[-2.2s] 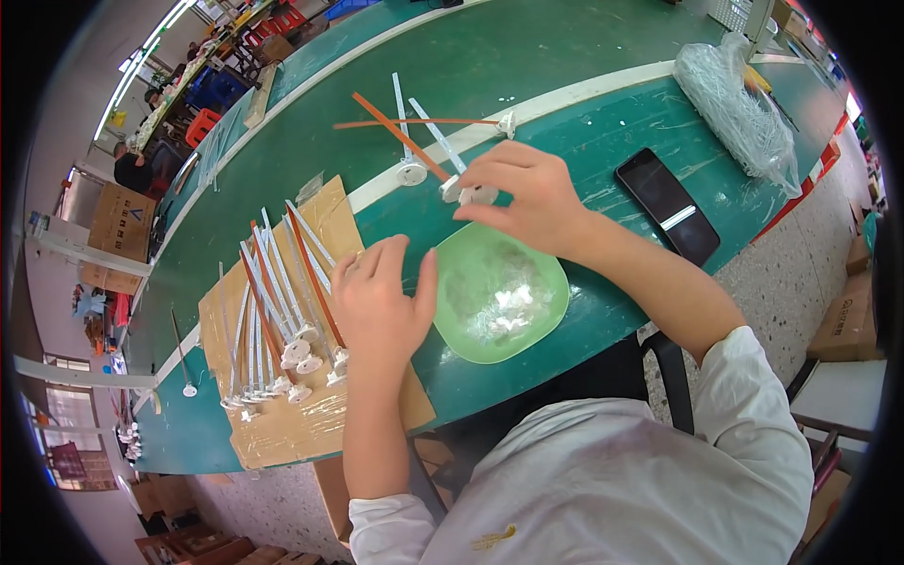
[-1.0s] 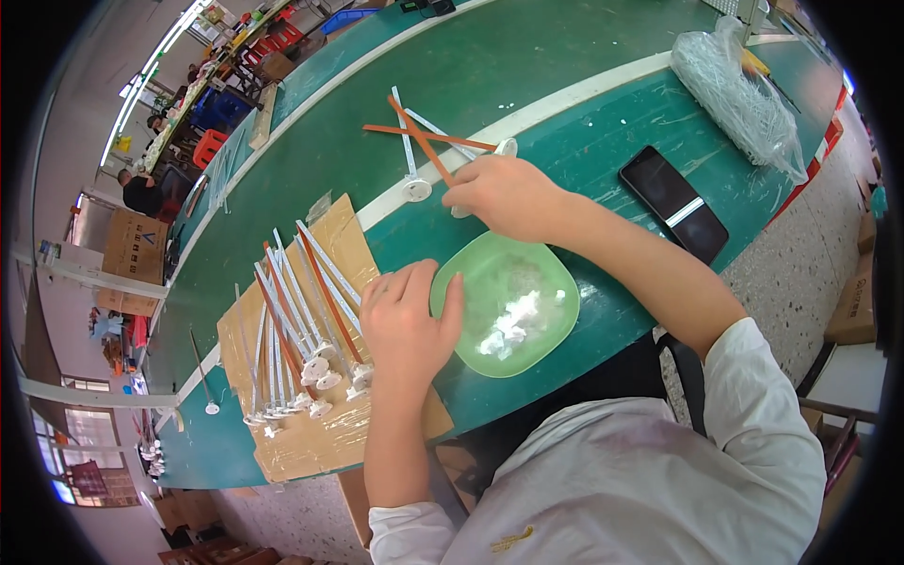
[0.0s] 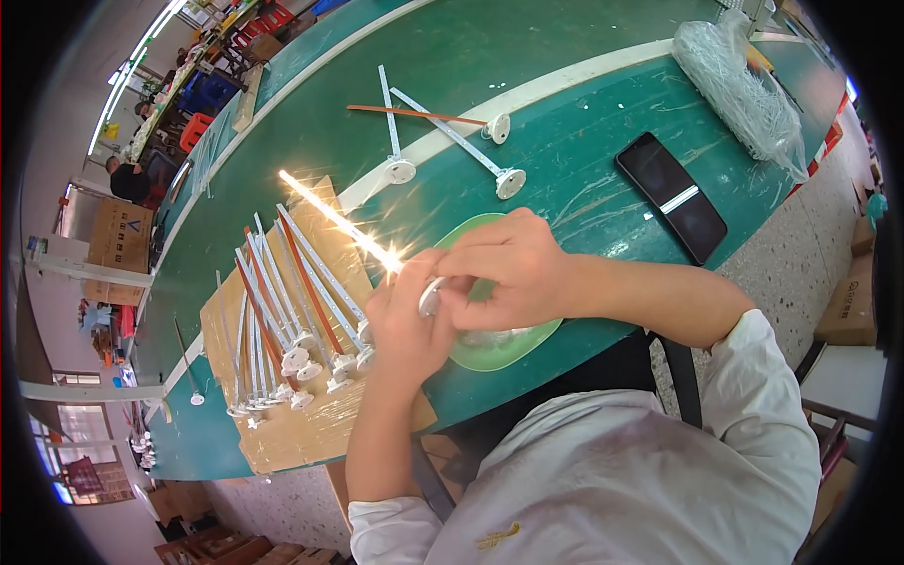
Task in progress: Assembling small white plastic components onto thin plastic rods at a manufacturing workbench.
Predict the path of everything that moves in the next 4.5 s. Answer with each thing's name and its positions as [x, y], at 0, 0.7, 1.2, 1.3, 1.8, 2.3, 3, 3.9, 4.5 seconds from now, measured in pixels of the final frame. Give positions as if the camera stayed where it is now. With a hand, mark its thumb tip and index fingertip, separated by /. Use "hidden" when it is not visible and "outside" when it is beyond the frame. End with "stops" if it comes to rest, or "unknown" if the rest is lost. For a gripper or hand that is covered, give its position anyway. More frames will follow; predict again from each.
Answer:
orange-backed LED strip rod with white round base: [356, 234] [341, 238] [327, 240] [332, 238] [325, 239] [321, 243] [306, 251] [307, 253] [329, 230]
left hand: [451, 279]/[442, 256] [435, 268]/[424, 247] [426, 266]/[416, 254] [427, 267]/[418, 257] [423, 270]/[409, 264] [429, 270]/[407, 263] [417, 265]/[398, 256] [420, 271]/[399, 271] [416, 273]/[388, 266]
right hand: [453, 289]/[444, 274] [453, 281]/[450, 255] [489, 320]/[483, 323] [481, 321]/[474, 322] [450, 281]/[445, 276] [445, 256]/[440, 249] [447, 250]/[434, 239] [444, 259]/[438, 250] [445, 264]/[442, 261]

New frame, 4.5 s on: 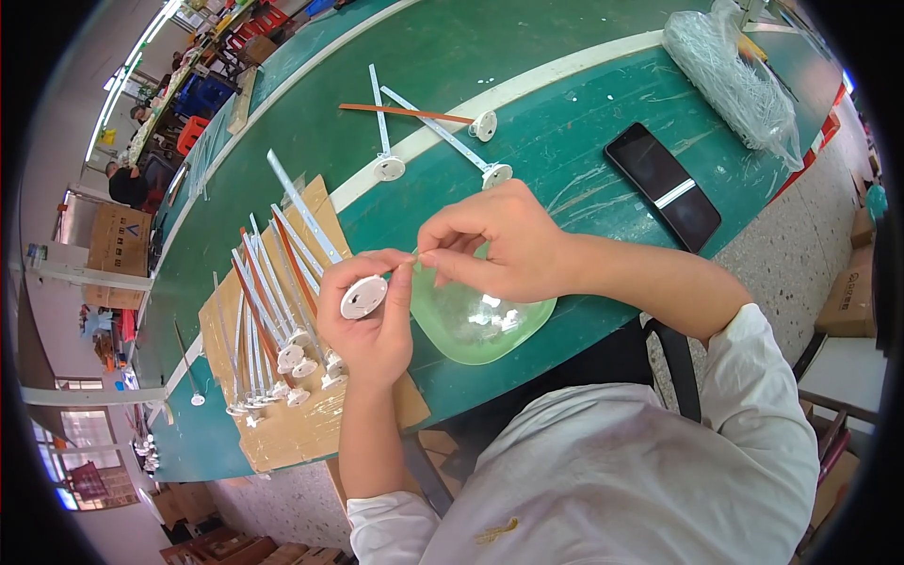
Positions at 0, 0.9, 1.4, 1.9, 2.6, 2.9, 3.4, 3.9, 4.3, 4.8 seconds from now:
orange-backed LED strip rod with white round base: [315, 229] [328, 273] [325, 262] [315, 246] [278, 254] [283, 272] [290, 298] stops
orange-backed LED strip rod with white round base: [414, 113] [414, 113] [414, 113] [414, 113] [415, 112] [412, 108] [347, 146] [349, 242] [321, 233] [343, 235]
left hand: [404, 269]/[375, 263] [396, 287]/[383, 210] [396, 280]/[389, 213] [391, 268]/[384, 211] [315, 258]/[320, 248] [361, 278]/[344, 284] [422, 268]/[367, 210] [452, 278]/[406, 212] [445, 283]/[407, 214] [453, 278]/[433, 231]
right hand: [432, 259]/[429, 256] [432, 274]/[427, 267] [428, 271]/[425, 264] [422, 277]/[417, 268] [478, 144]/[469, 123] [491, 137]/[466, 120] [434, 227]/[423, 203] [434, 268]/[424, 250] [439, 274]/[428, 258] [441, 264]/[433, 260]

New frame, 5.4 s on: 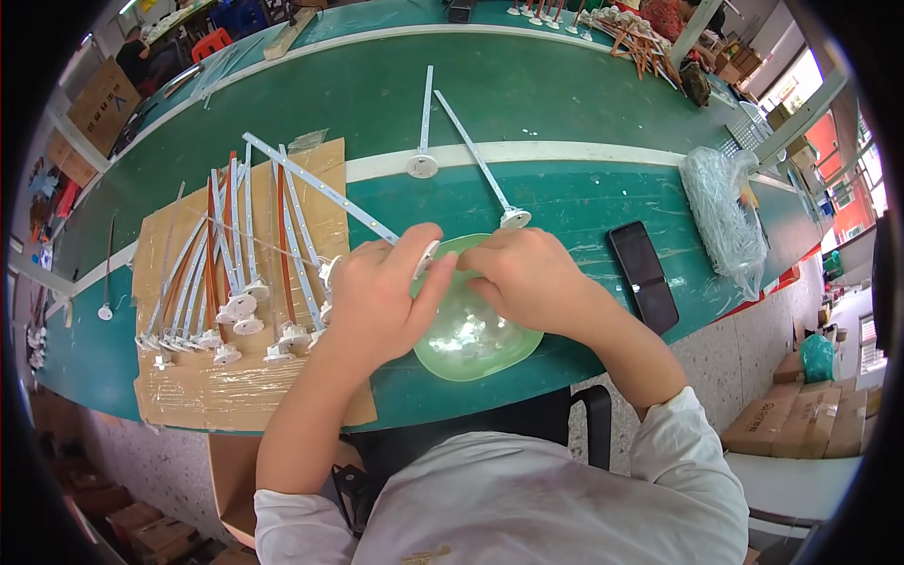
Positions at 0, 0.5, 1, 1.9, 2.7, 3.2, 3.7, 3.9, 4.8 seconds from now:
orange-backed LED strip rod with white round base: [336, 196] [334, 192] [348, 188] [360, 220] [365, 221] [354, 211] [366, 208] [369, 185] [409, 183]
left hand: [442, 259]/[433, 239] [446, 272]/[440, 249] [447, 275]/[447, 254] [428, 267]/[416, 198] [428, 267]/[418, 207] [422, 265]/[411, 201] [417, 246]/[407, 197] [412, 240]/[405, 191] [424, 262]/[413, 195]
right hand: [481, 286]/[470, 272] [479, 289]/[475, 277] [471, 284]/[469, 272] [439, 285]/[450, 280] [435, 285]/[437, 280] [432, 269]/[430, 262] [443, 246]/[436, 242] [454, 223]/[450, 219] [446, 262]/[435, 239]

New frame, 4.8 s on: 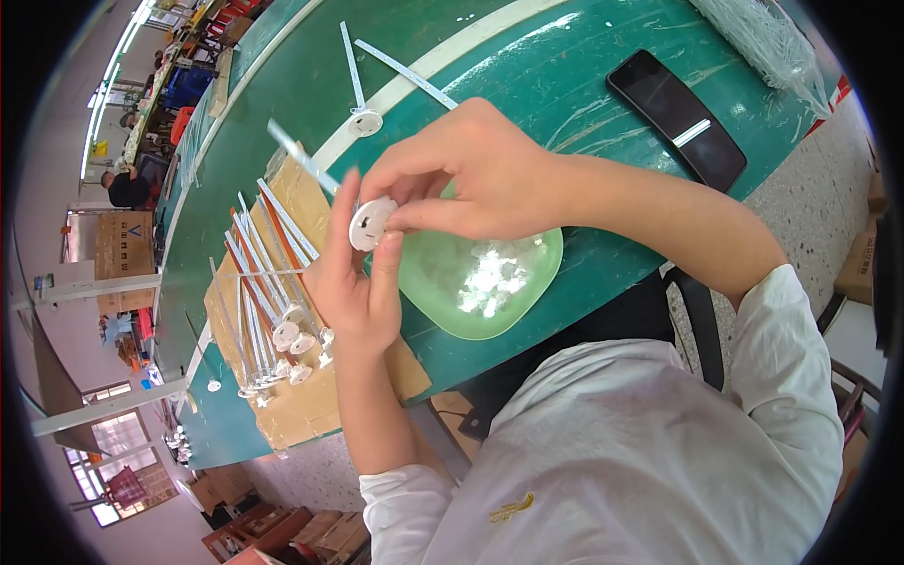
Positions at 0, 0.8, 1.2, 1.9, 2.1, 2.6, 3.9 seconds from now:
orange-backed LED strip rod with white round base: [321, 174] [307, 147] [216, 258] hidden hidden hidden hidden
white LED strip rod with white round base: [353, 73] [353, 73] [353, 73] [353, 73] [351, 73] [304, 85] [305, 140]
left hand: [393, 227]/[345, 172] [369, 227]/[344, 187] [261, 327]/[251, 301] [338, 178]/[319, 143] [373, 143]/[362, 109] [387, 166]/[364, 118] [376, 175]/[359, 142]
right hand: [406, 220]/[379, 205] [394, 218]/[371, 200] [416, 172]/[403, 153] [424, 156]/[432, 150] [431, 132]/[442, 128] [407, 156]/[397, 130] [399, 169]/[382, 143]

